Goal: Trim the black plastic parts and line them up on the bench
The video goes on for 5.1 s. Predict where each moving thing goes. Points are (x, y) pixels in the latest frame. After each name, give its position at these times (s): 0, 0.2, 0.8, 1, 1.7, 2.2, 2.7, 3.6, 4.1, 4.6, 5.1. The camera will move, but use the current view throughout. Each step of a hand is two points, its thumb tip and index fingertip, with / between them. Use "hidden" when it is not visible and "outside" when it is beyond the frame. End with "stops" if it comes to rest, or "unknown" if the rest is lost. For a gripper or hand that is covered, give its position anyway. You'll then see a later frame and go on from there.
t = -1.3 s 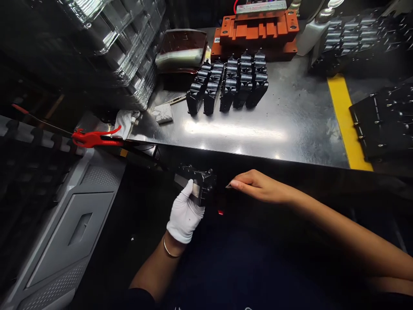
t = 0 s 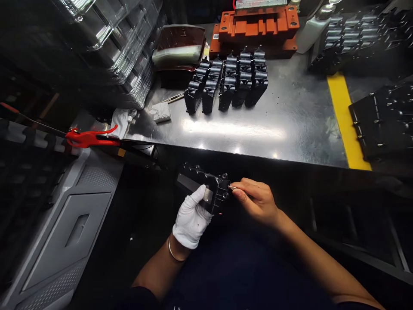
black plastic housing: (203, 187) (204, 188) (204, 188) (204, 188) (202, 187) (203, 188) (197, 186) (187, 182) (198, 184) (190, 183) (192, 182)
slim metal trimming knife: (237, 189) (238, 188) (239, 190) (239, 189) (239, 179) (236, 186) (236, 193) (236, 194) (247, 177) (255, 193) (254, 195)
right hand: (234, 191)/(226, 191) (235, 191)/(227, 192) (235, 192)/(226, 193) (234, 189)/(227, 190) (238, 178)/(230, 179) (233, 185)/(225, 185) (234, 194)/(230, 206) (232, 195)/(232, 211) (240, 181)/(239, 177) (230, 188)/(230, 194) (230, 198)/(233, 206)

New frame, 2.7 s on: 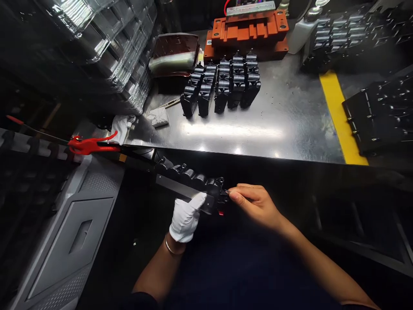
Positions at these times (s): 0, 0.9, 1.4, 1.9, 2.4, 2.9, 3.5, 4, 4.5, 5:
black plastic housing: (196, 187) (186, 184) (196, 185) (189, 184) (191, 184) (205, 187) (204, 187) (201, 184) (220, 189) (221, 213)
slim metal trimming knife: (234, 193) (234, 194) (244, 176) (252, 192) (252, 194) (259, 185) (259, 185) (251, 201) (245, 196) (241, 190)
right hand: (231, 193)/(228, 206) (230, 195)/(231, 211) (237, 181)/(236, 176) (228, 188)/(229, 194) (228, 198)/(232, 206) (234, 203)/(244, 204) (233, 200)/(242, 204) (236, 215)/(233, 205) (226, 197)/(222, 182) (236, 195)/(230, 196)

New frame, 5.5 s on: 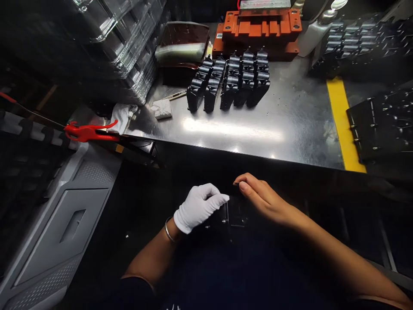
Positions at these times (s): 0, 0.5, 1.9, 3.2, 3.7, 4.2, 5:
black plastic housing: (227, 214) (223, 207) (224, 210) (218, 200) stops
slim metal trimming knife: (240, 183) (239, 196) (245, 207) (256, 192) (258, 191) (254, 192) (253, 193)
left hand: (228, 194)/(217, 203) (221, 189)/(212, 199) (224, 191)/(215, 199) (218, 174)/(213, 189) stops
right hand: (238, 185)/(236, 192) (237, 196)/(241, 208) (235, 221)/(255, 220) (244, 190)/(242, 195) (242, 188)/(242, 192) (241, 188)/(239, 192) (243, 194)/(240, 201)

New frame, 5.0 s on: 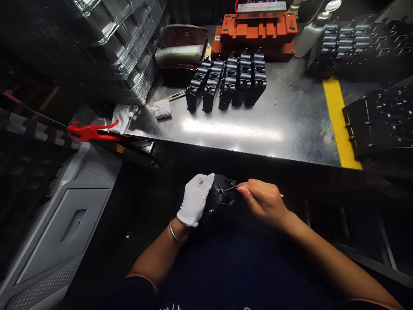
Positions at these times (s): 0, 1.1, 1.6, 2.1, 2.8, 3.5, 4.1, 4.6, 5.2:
black plastic housing: (217, 197) (222, 177) (279, 81) (273, 75) stops
black plastic housing: (357, 129) (357, 129) (357, 129) (295, 151) (223, 176) stops
slim metal trimming knife: (250, 189) (258, 191) hidden hidden (272, 155) (271, 149) (273, 152) (276, 161) (274, 163)
left hand: (215, 172)/(212, 186) (205, 160)/(210, 164) (216, 172)/(212, 167) (225, 170)/(222, 170) (222, 171)/(224, 158) stops
right hand: (240, 190)/(238, 198) (227, 202)/(231, 177) (280, 73)/(289, 71) unknown

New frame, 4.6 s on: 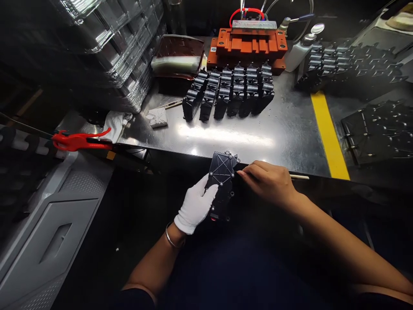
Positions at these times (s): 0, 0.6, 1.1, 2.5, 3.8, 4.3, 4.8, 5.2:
black plastic housing: (221, 185) (221, 185) (221, 184) (205, 186) hidden (189, 178) (172, 186) (149, 188)
slim metal trimming knife: (272, 174) (271, 176) (271, 180) (244, 188) (229, 185) (222, 199) (210, 190) (221, 190)
left hand: (218, 185)/(219, 172) (218, 185)/(220, 172) (219, 184)/(220, 172) (201, 196)/(203, 180) unknown
right hand: (240, 172)/(246, 177) (241, 173)/(244, 177) (243, 173)/(245, 177) (230, 183)/(231, 182) (223, 185)/(221, 189) (208, 198)/(209, 185) (209, 191)/(207, 195) (217, 188)/(217, 194)

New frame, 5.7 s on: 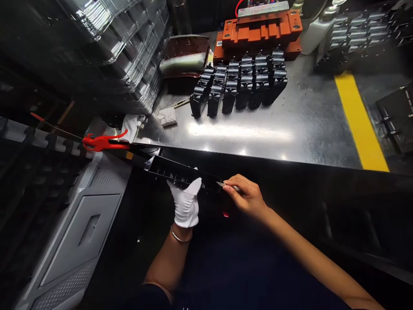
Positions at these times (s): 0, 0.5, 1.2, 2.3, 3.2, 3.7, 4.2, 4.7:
black plastic housing: (183, 175) (195, 188) (214, 209) (223, 200) (233, 192) (231, 192) (230, 200) (229, 197)
slim metal trimming knife: (230, 187) (242, 200) (269, 174) (273, 178) (283, 181) (279, 184) (282, 183) (269, 194)
right hand: (225, 185)/(222, 186) (229, 206)/(223, 205) (255, 183)/(250, 183) (247, 176)/(246, 184) (253, 199)/(268, 197) (251, 200)/(266, 201) (255, 184)/(258, 192) (263, 216)/(269, 206)

